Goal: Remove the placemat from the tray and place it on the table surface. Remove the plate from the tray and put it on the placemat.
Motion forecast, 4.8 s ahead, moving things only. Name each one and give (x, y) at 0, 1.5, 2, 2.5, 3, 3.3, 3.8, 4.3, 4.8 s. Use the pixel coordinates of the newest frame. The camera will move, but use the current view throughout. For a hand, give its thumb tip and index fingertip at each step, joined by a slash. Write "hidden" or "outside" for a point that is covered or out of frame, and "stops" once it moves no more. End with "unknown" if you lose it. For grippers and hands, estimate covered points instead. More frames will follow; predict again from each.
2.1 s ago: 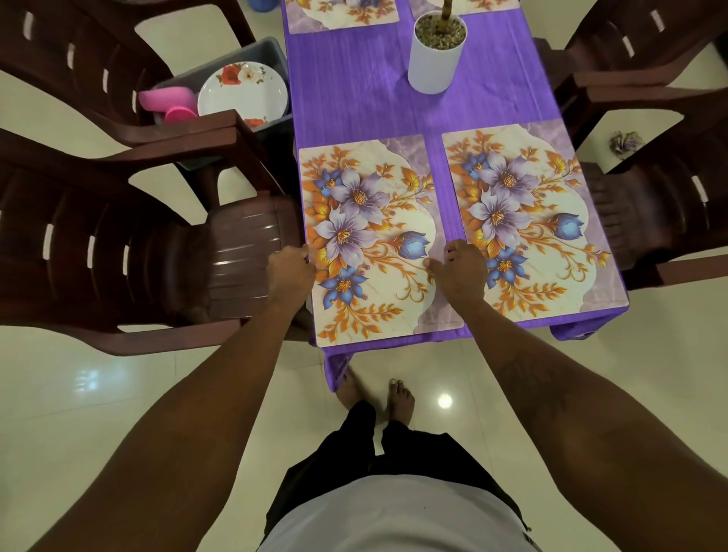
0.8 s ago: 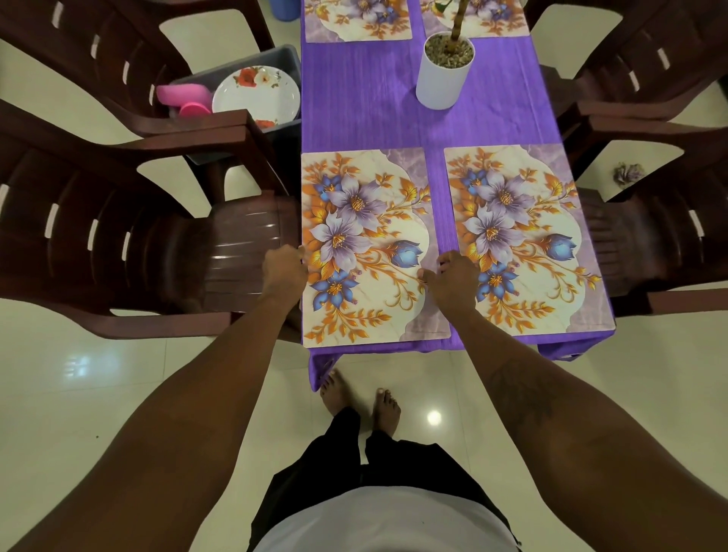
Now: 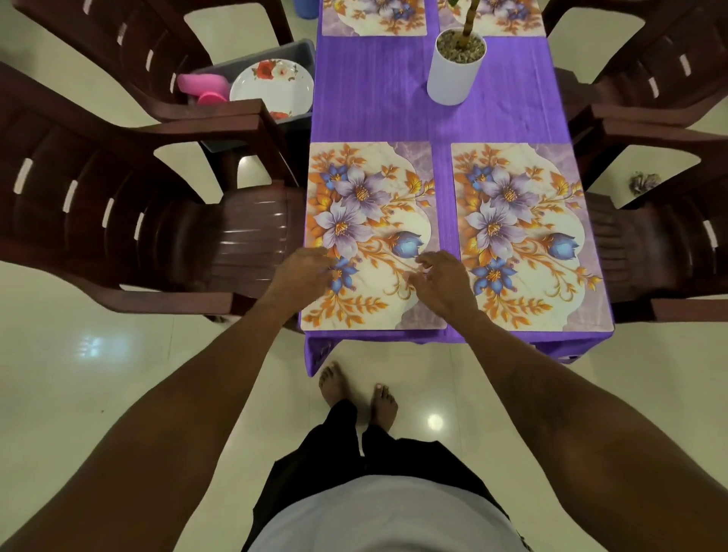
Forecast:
floral placemat: (372, 233) (373, 234) (372, 235) (396, 219) stops
left hand: (332, 279)/(333, 271) (341, 335)/(344, 297) (341, 337)/(344, 297) (340, 337)/(344, 298) (313, 325)/(321, 286) (156, 305)/(162, 258) (14, 250)/(23, 204) outside (6, 31)/(43, 16)
right hand: (404, 279)/(417, 269) (381, 333)/(386, 307) (383, 332)/(388, 307) (382, 333)/(389, 309) (336, 303)/(352, 297) (167, 295)/(184, 272) (34, 238)/(50, 213) (3, 125)/(33, 115) (42, 53)/(60, 56)

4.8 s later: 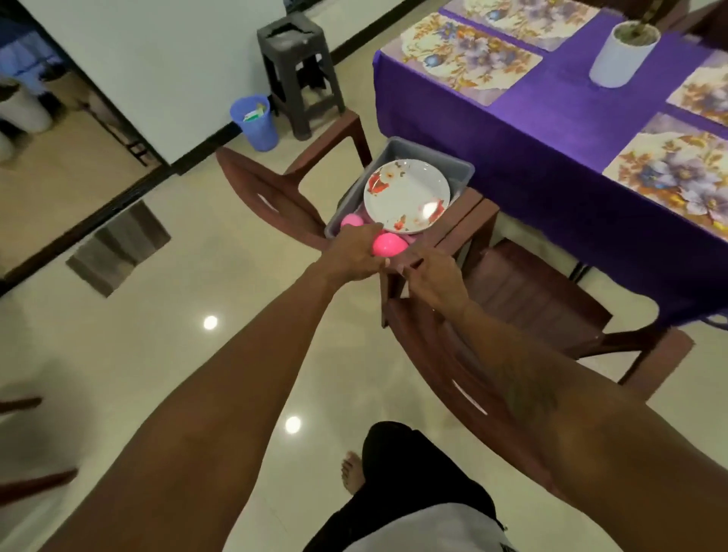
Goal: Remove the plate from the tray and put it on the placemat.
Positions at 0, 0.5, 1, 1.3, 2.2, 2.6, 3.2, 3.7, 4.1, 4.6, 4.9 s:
white plate with rose pattern: (406, 196) (406, 196) (406, 191) (408, 206) (392, 191) (372, 151) (307, 86) (332, 36) (374, 25) (419, 37) (440, 47)
left hand: (389, 261)/(382, 229) (355, 192)/(359, 180) (374, 180)/(368, 182) (374, 187)/(365, 194) (350, 177)/(349, 171) (320, 148)/(329, 138) (252, 36)/(270, 64) outside/(296, 26) outside outside outside
right hand: (402, 261)/(405, 254) (382, 196)/(394, 193) (412, 201)/(416, 211) (418, 217)/(423, 228) (404, 207)/(405, 212) (399, 151)/(399, 160) (322, 73)/(324, 88) (350, 31)/(348, 45) (382, 20)/(384, 33) (406, 41)/(410, 52) (413, 55)/(419, 67)

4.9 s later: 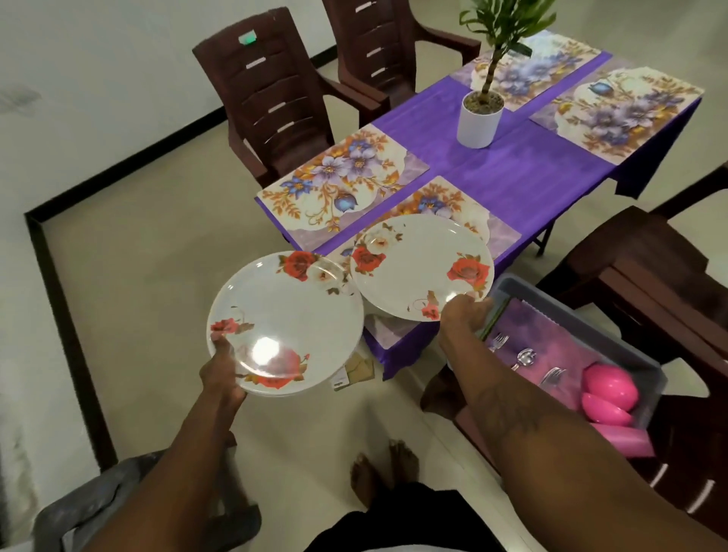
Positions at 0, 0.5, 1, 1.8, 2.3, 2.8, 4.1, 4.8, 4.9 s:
white plate with rose pattern: (422, 267) (409, 263) (404, 268) (407, 266) (414, 264) (429, 269) stops
white plate with rose pattern: (286, 322) (306, 306) (319, 281) (314, 272) (320, 273) (309, 250) (354, 211) stops
white plate with rose pattern: hidden hidden hidden hidden hidden hidden (241, 143) (278, 135) (279, 134)
left hand: (224, 328)/(237, 346) (250, 303)/(260, 322) (256, 266)/(266, 289) (254, 243)/(262, 264) (257, 246)/(266, 265) (241, 224)/(252, 244) (212, 119)/(224, 141) (255, 102)/(265, 127) (257, 100)/(267, 127)
right hand: (475, 300)/(482, 297) (439, 307)/(449, 311) (408, 310)/(424, 323) (403, 310)/(408, 318) (406, 303)/(406, 321) (343, 243)/(355, 253) (317, 212)/(324, 229) (302, 210)/(301, 229) (304, 207)/(303, 228)

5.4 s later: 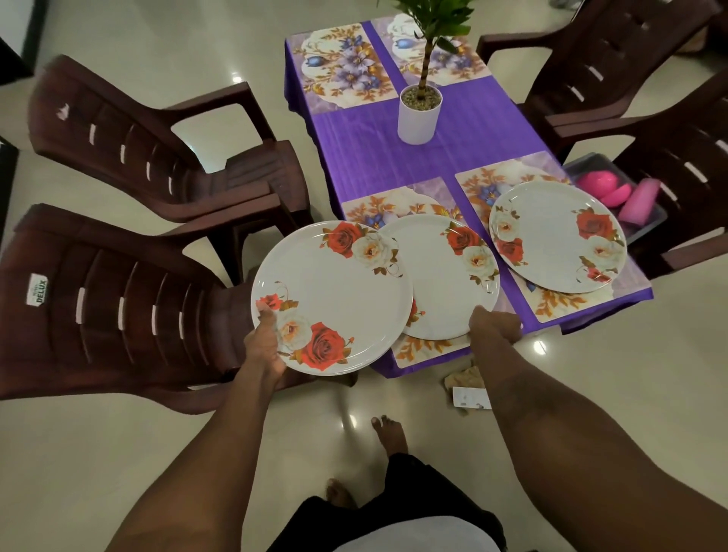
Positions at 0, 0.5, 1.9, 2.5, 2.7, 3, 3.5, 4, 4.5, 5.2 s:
white plate with rose pattern: (438, 277) (421, 255) stops
white plate with rose pattern: (331, 297) (285, 311) (122, 181) (126, 109) (150, 97) (184, 83) (221, 43) (287, 39) (337, 69) (334, 60)
left hand: (272, 296)/(288, 311) (196, 317)/(224, 327) (21, 159)/(36, 160) (44, 66)/(59, 73) (74, 49)/(88, 58) (109, 18)/(119, 26) outside outside outside outside
right hand: (479, 306)/(504, 319) (342, 285)/(343, 305) (124, 178)/(145, 188) (100, 104)/(117, 119) (128, 89)/(145, 110) (179, 87)/(195, 114) (188, 30)/(196, 49) (247, 25)/(252, 39) (295, 58)/(297, 73) (296, 46)/(292, 57)

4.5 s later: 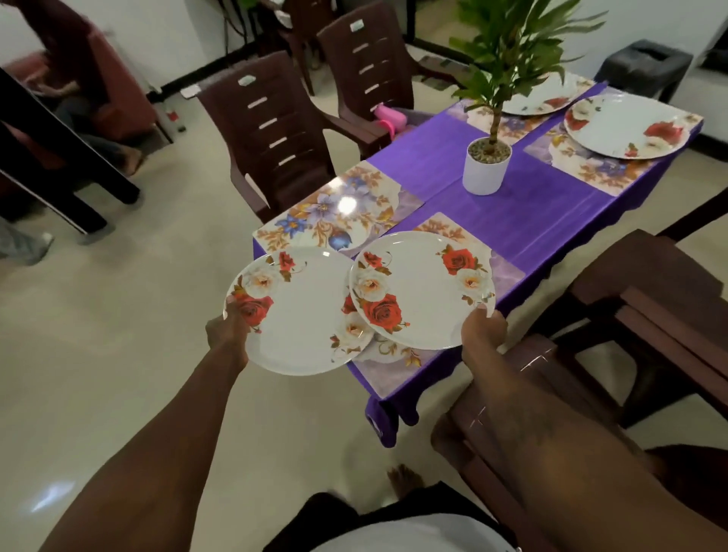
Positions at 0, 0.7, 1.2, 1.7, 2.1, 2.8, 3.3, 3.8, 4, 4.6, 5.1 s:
white plate with rose pattern: (422, 289) (412, 304) (409, 307) (410, 313) (413, 314) stops
white plate with rose pattern: (299, 310) (307, 255) (333, 254) (340, 253) (340, 255) (332, 243) (343, 245) stops
left hand: (234, 289)/(246, 313) (259, 216)/(262, 235) (283, 206)/(282, 225) (288, 203)/(287, 222) (289, 209)/(289, 223) (276, 202)/(277, 219) (285, 208)/(280, 211) (288, 208)/(285, 210) stops
right hand: (481, 306)/(482, 312) (436, 334)/(445, 343) (430, 336)/(440, 344) (435, 340)/(443, 347) (436, 338)/(446, 346) (354, 247)/(358, 255) (346, 244)/(345, 254) (341, 248)/(350, 252) (343, 247)/(353, 252) (344, 248)/(353, 259) (341, 249)/(351, 260)

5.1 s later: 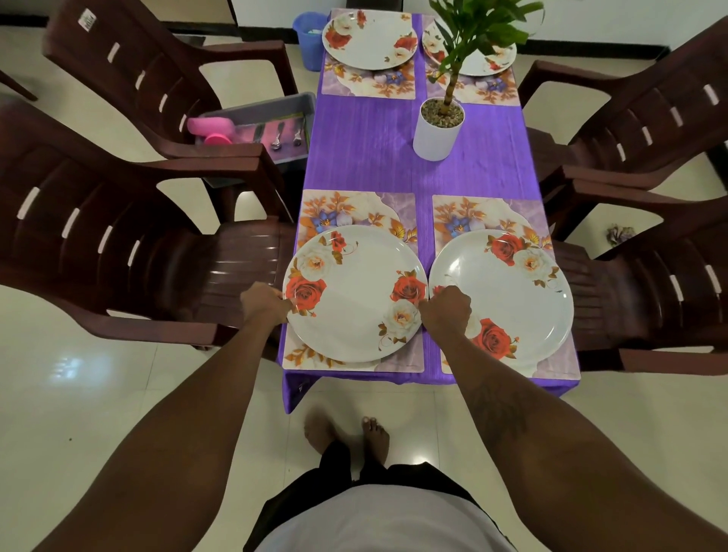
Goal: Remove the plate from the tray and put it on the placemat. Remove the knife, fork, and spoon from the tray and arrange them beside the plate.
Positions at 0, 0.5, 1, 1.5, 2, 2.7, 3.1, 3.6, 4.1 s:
white plate with rose pattern: (355, 294) (357, 294) (387, 286) (387, 286) (387, 286) (387, 286) (387, 286) hidden hidden
left hand: (294, 302)/(283, 306) (298, 294)/(290, 299) (243, 292)/(236, 272) (27, 303)/(24, 281) outside outside outside/(10, 36) (93, 37)/(115, 34) (176, 47)/(192, 47)
right hand: (418, 296)/(434, 297) (418, 295)/(431, 298) (284, 276)/(306, 269) (52, 283)/(93, 263) (5, 212)/(47, 206) outside/(4, 113) (37, 55)/(66, 70) (128, 56)/(147, 70) (183, 72)/(193, 81)

